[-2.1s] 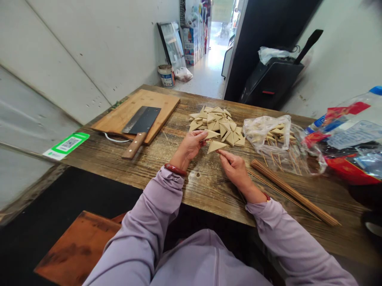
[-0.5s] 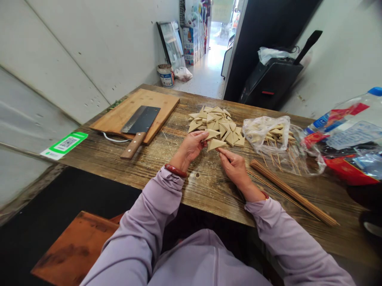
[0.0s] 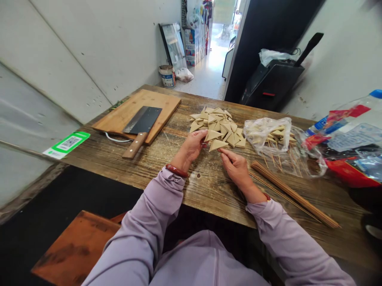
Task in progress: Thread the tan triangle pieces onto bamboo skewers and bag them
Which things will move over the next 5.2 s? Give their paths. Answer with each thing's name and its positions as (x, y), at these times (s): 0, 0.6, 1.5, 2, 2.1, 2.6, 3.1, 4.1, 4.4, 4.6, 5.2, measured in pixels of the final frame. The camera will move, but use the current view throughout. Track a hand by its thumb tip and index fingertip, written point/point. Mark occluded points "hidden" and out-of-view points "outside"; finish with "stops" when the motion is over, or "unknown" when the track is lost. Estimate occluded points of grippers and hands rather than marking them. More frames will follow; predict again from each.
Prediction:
left hand: (211, 131)/(210, 134) (212, 133)/(209, 135) (214, 131)/(211, 135) (222, 138)/(216, 139) (221, 136)/(216, 138) (221, 137)/(217, 139) (227, 142)/(222, 146) (214, 131)/(210, 135) (216, 132)/(211, 136) (218, 134)/(214, 139) (220, 136)/(215, 141)
right hand: (222, 155)/(216, 151) (219, 156)/(214, 154) (220, 156)/(215, 157) (221, 153)/(216, 155) (221, 153)/(215, 155) (222, 154)/(217, 157) (223, 152)/(219, 156) (219, 156)/(216, 161) stops

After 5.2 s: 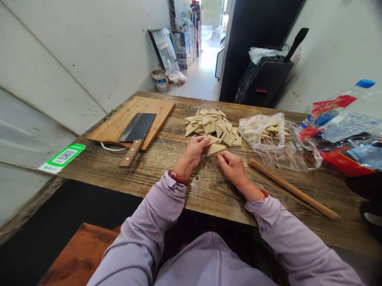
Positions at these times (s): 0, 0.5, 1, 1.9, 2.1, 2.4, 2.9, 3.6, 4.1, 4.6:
tan triangle piece: (215, 149) (215, 150) (225, 142) (224, 141) (223, 142) (223, 143) (215, 152) stops
tan triangle piece: (213, 141) (213, 140) (222, 134) (222, 133) (221, 132) (219, 134) (209, 144) stops
tan triangle piece: hidden hidden hidden (200, 119) (199, 122) (199, 131) stops
thin bamboo skewer: (219, 155) (218, 156) (229, 149) (227, 148) (227, 148) (227, 149) (220, 158) stops
left hand: (214, 137)/(211, 143) (216, 142)/(212, 140) (197, 128)/(196, 131) (201, 124)/(201, 119) (198, 127)/(198, 124) (205, 133)/(199, 130) (198, 131)/(200, 131) stops
right hand: (218, 157)/(215, 160) (218, 157)/(214, 161) (227, 150)/(222, 151) (226, 148)/(220, 151) (226, 148)/(220, 151) (226, 150)/(219, 152) (219, 159)/(215, 163) stops

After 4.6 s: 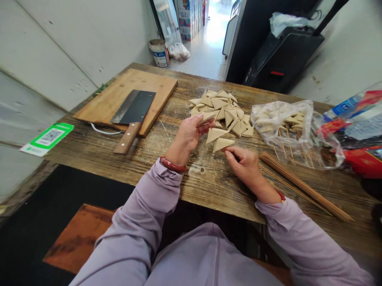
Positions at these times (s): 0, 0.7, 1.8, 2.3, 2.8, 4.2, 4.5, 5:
left hand: (205, 114)/(207, 116) (207, 114)/(208, 116) (210, 116)/(210, 117) (213, 117)/(215, 120) (216, 119)/(216, 123) (212, 115)/(210, 121) stops

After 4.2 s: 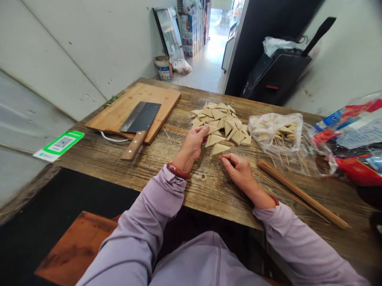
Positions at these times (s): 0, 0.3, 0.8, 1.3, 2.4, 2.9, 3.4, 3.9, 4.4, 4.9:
tan triangle piece: (219, 149) (220, 148) (220, 148) (219, 147) (219, 148) (219, 148) (220, 148) (222, 145) (225, 143) (225, 142)
tan triangle piece: (214, 140) (214, 139) (214, 139) (214, 138) (213, 141) (213, 140) (214, 140) (217, 136) (222, 134) (222, 134)
tan triangle piece: (211, 130) (212, 129) (213, 129) (213, 130) (213, 132) (213, 132) (214, 131) (216, 127) (219, 125) (218, 125)
thin bamboo skewer: (223, 156) (224, 156) (224, 156) (224, 155) (224, 156) (223, 156) (224, 155) (226, 153) (229, 150) (229, 150)
left hand: (213, 125)/(211, 130) (213, 125)/(213, 130) (215, 125)/(213, 130) (216, 126)/(214, 130) (215, 125)/(209, 132) (217, 125)/(214, 131) (217, 126)/(215, 131) (216, 122)/(216, 127) (221, 135)/(216, 125) (219, 133)/(215, 123)
right hand: (222, 159)/(219, 162) (225, 158)/(220, 162) (224, 158)/(220, 163) (224, 157)/(220, 162) (223, 159)/(220, 164) (222, 157)/(222, 164) (223, 157)/(223, 164) (226, 154)/(224, 161) (228, 151)/(225, 156) (228, 151)/(225, 156)

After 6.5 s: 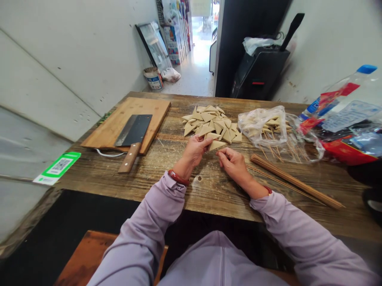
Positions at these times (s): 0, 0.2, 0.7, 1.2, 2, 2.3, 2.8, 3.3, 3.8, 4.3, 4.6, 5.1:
tan triangle piece: (217, 145) (215, 145) (215, 147) (215, 147) (214, 148) (214, 148) (214, 146) (208, 142) (228, 132) (326, 142) (307, 137) (283, 127)
tan triangle piece: (212, 137) (210, 137) (209, 140) (209, 140) (208, 141) (208, 141) (209, 139) (203, 136) (222, 125) (324, 133) (303, 130) (281, 121)
tan triangle piece: (206, 130) (206, 129) (205, 132) (205, 131) (204, 132) (204, 133) (205, 132) (197, 129) (217, 117) (323, 125) (302, 122) (281, 115)
thin bamboo skewer: (220, 152) (220, 151) (219, 154) (219, 154) (218, 154) (218, 154) (219, 153) (218, 154) (239, 152) (329, 163) (315, 155) (291, 140)
clear plastic bag of skewers: (272, 130) (272, 130) (272, 130) (272, 130) (272, 130) (272, 130) (272, 130) (272, 130) (272, 130) (272, 130) (275, 127) (282, 128)
left hand: (216, 138)/(213, 135) (210, 131)/(211, 132) (205, 129)/(206, 131) (205, 130)/(205, 130) (205, 128)/(206, 132) (206, 129)/(207, 133) (203, 128)/(206, 131) (200, 128)/(197, 129) (199, 124)/(202, 126) (228, 135)/(224, 130) (273, 150)/(278, 132) (269, 129)/(261, 130)
right hand: (218, 153)/(218, 159) (219, 153)/(218, 159) (218, 155)/(218, 161) (218, 155)/(218, 160) (218, 156)/(217, 161) (217, 155)/(218, 161) (217, 154)/(217, 159) (216, 157)/(214, 158) (241, 154)/(235, 154) (332, 166)/(321, 163) (313, 158)/(305, 158) (293, 144)/(285, 143)

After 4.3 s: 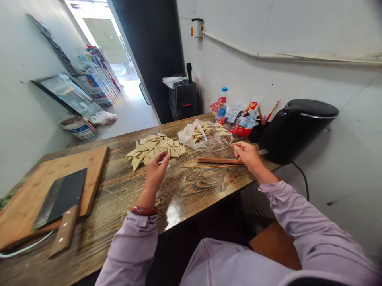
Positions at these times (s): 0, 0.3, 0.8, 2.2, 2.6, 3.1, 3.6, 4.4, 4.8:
tan triangle piece: (225, 134) (219, 135) (207, 134) hidden hidden hidden hidden hidden hidden
tan triangle piece: (221, 130) (215, 132) (204, 131) hidden hidden hidden hidden hidden hidden
tan triangle piece: (218, 126) (212, 128) (201, 128) hidden hidden hidden hidden hidden hidden
thin bamboo skewer: (232, 145) (228, 143) (216, 140) hidden hidden hidden hidden hidden hidden
thin bamboo skewer: hidden hidden hidden hidden hidden (197, 169) (197, 166) (186, 175) (184, 176)
left hand: (170, 156)/(168, 153) (207, 151)/(203, 139) (193, 141)/(190, 143) (186, 132)/(186, 130) (174, 151)/(175, 150) (163, 161)/(165, 161) (158, 159)/(160, 162) (174, 164)/(173, 166) (165, 163)/(164, 166)
right hand: (233, 146)/(231, 147) (228, 145)/(226, 147) (217, 142)/(214, 143) (217, 135)/(215, 136) (219, 139)/(217, 138) (197, 171)/(197, 169) (194, 164)/(195, 165) (168, 167)/(173, 164) (170, 171)/(171, 173)

